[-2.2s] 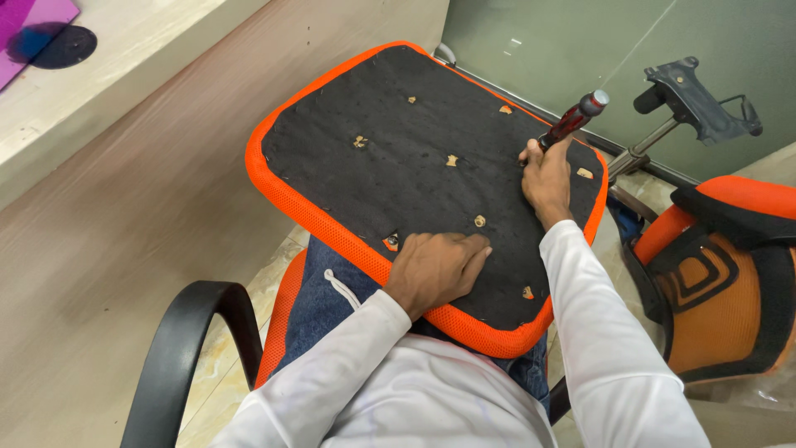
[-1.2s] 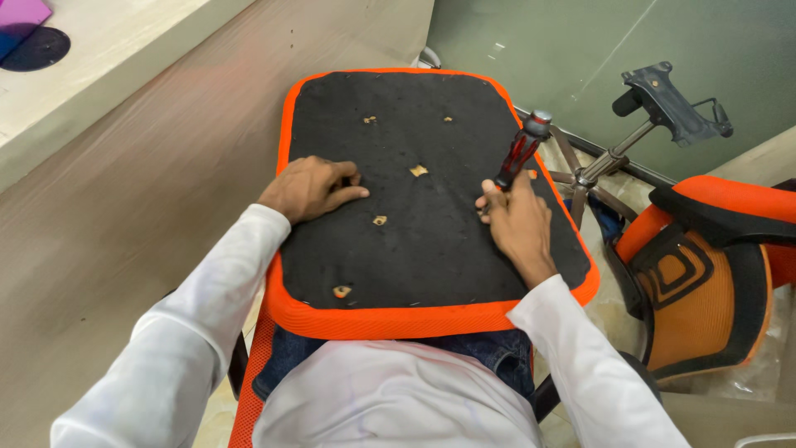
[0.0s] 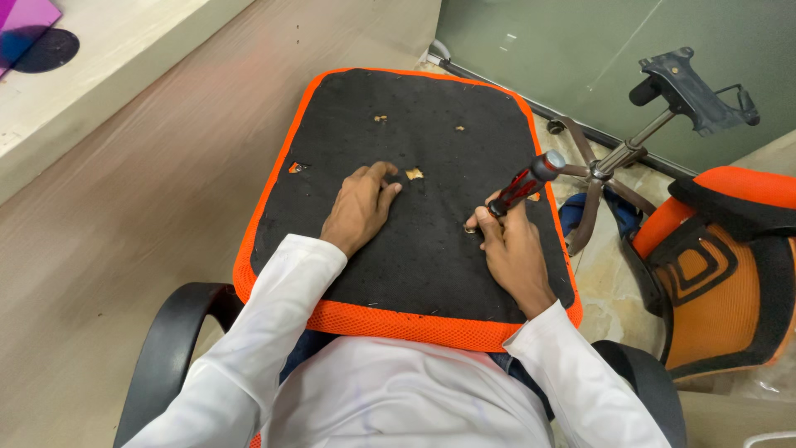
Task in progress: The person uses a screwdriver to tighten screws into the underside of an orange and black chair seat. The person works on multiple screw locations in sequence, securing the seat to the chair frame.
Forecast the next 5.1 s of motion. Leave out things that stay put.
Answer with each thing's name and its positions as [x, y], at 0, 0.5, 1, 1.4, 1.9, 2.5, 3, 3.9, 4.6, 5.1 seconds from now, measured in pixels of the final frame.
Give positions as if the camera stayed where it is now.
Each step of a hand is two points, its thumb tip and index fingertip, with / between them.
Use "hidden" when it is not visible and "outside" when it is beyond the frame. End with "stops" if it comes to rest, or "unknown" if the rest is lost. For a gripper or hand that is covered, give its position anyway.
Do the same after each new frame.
red and black screwdriver: [512, 195] [542, 197] [544, 196] [556, 197] [551, 196] [549, 196] [559, 196] [559, 198] [544, 188] [514, 185]
small metal screw: hidden hidden hidden hidden [470, 209] [464, 215] [469, 221] stops
left hand: [398, 185]/[394, 173] [438, 161]/[442, 174] [447, 186]/[453, 179] [466, 188]/[456, 206] [467, 212]/[471, 205] [469, 230]/[466, 219] [471, 234]/[463, 226] stops
right hand: [480, 207]/[486, 205] [510, 198]/[511, 196] [509, 199]/[509, 200] [521, 196]/[521, 191] [511, 199]/[520, 187] [517, 196]/[523, 188] [525, 193]/[533, 177] [514, 199]/[521, 188] [501, 197]/[507, 183] [478, 202]/[498, 167]

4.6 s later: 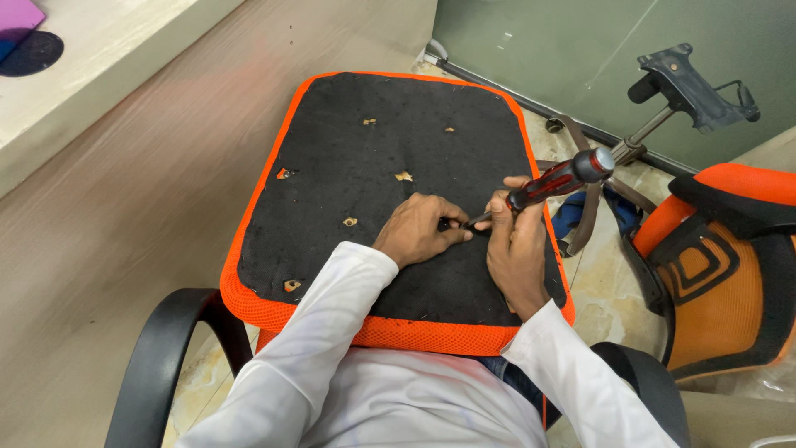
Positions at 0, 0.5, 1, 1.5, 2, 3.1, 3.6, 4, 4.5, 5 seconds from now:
red and black screwdriver: [542, 188] [511, 185] [496, 154] [510, 164] [507, 163] [507, 159] [509, 164] [510, 158] [523, 173] [511, 160]
right hand: [498, 197]/[505, 182] [475, 202]/[496, 167] [471, 200]/[481, 165] [491, 193]/[502, 168] [497, 194]/[490, 164] [492, 190]/[497, 166] [478, 193]/[491, 173] [494, 188]/[492, 168] [481, 193]/[492, 172] [486, 190]/[495, 179]

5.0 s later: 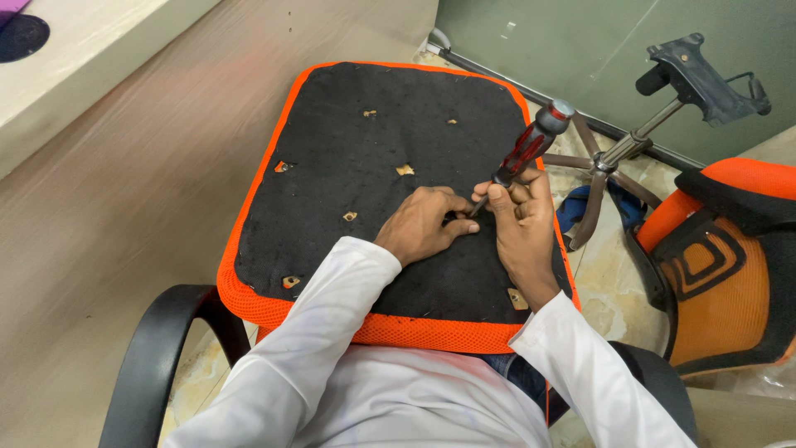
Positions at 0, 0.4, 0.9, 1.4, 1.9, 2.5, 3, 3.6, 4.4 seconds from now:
right hand: [493, 186]/[503, 175] [472, 187]/[510, 180] [512, 180]/[508, 164] [507, 187]/[502, 160] [488, 190]/[508, 171] [482, 194]/[504, 175] [509, 182]/[502, 160] [498, 186]/[509, 164] [495, 188]/[502, 165]

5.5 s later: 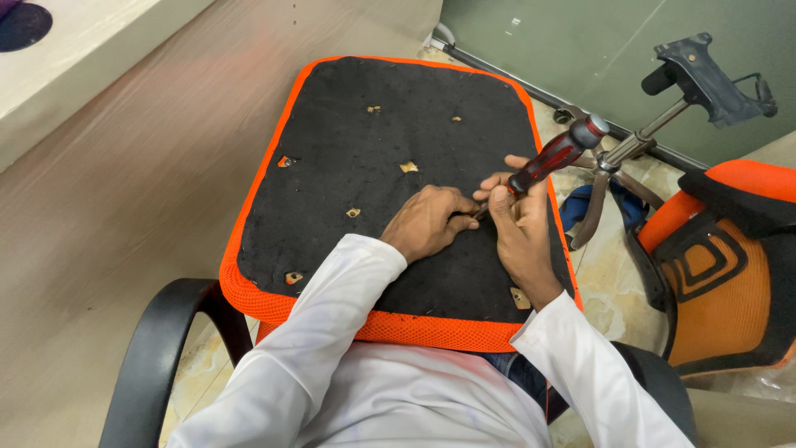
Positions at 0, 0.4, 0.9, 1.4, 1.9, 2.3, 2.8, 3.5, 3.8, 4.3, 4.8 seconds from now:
red and black screwdriver: [541, 165] [525, 153] [529, 160] [522, 154] [519, 154] [519, 156] [518, 162] [514, 153] [549, 173] [524, 150] [516, 151]
right hand: [495, 189]/[506, 159] [505, 184]/[508, 161] [517, 183]/[508, 148] [500, 186]/[502, 166] [506, 185]/[501, 159] [501, 188]/[502, 171] [488, 193]/[508, 171] [496, 190]/[508, 165] [494, 187]/[507, 161] [507, 182]/[503, 157] [509, 187]/[500, 159]

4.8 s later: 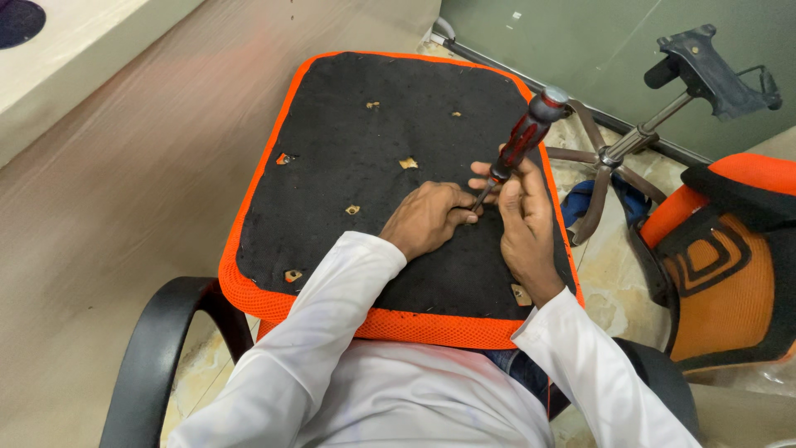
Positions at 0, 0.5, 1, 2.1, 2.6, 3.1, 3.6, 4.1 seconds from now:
right hand: [509, 184]/[500, 156] [487, 190]/[510, 174] [503, 180]/[507, 158] [486, 189]/[512, 171] [513, 180]/[510, 149] [507, 183]/[505, 159] [488, 191]/[509, 179] [516, 177]/[503, 151]

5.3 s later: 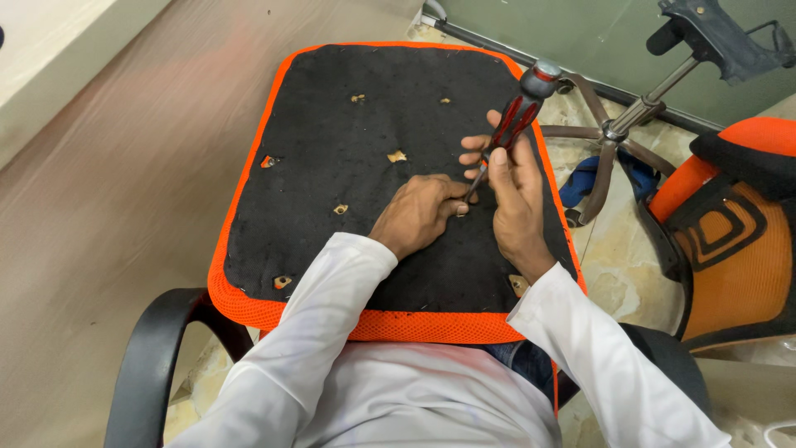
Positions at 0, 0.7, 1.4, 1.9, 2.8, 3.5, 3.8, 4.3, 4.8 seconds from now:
red and black screwdriver: [510, 128] [487, 128] [487, 131] [487, 125] [490, 125] stops
right hand: [499, 150]/[492, 114] [483, 164]/[480, 131] [470, 169]/[475, 142] [474, 163]/[479, 139] [475, 165]/[484, 140] [487, 155]/[481, 137] [473, 163]/[479, 140] [477, 166]/[484, 144] [497, 160]/[479, 134]

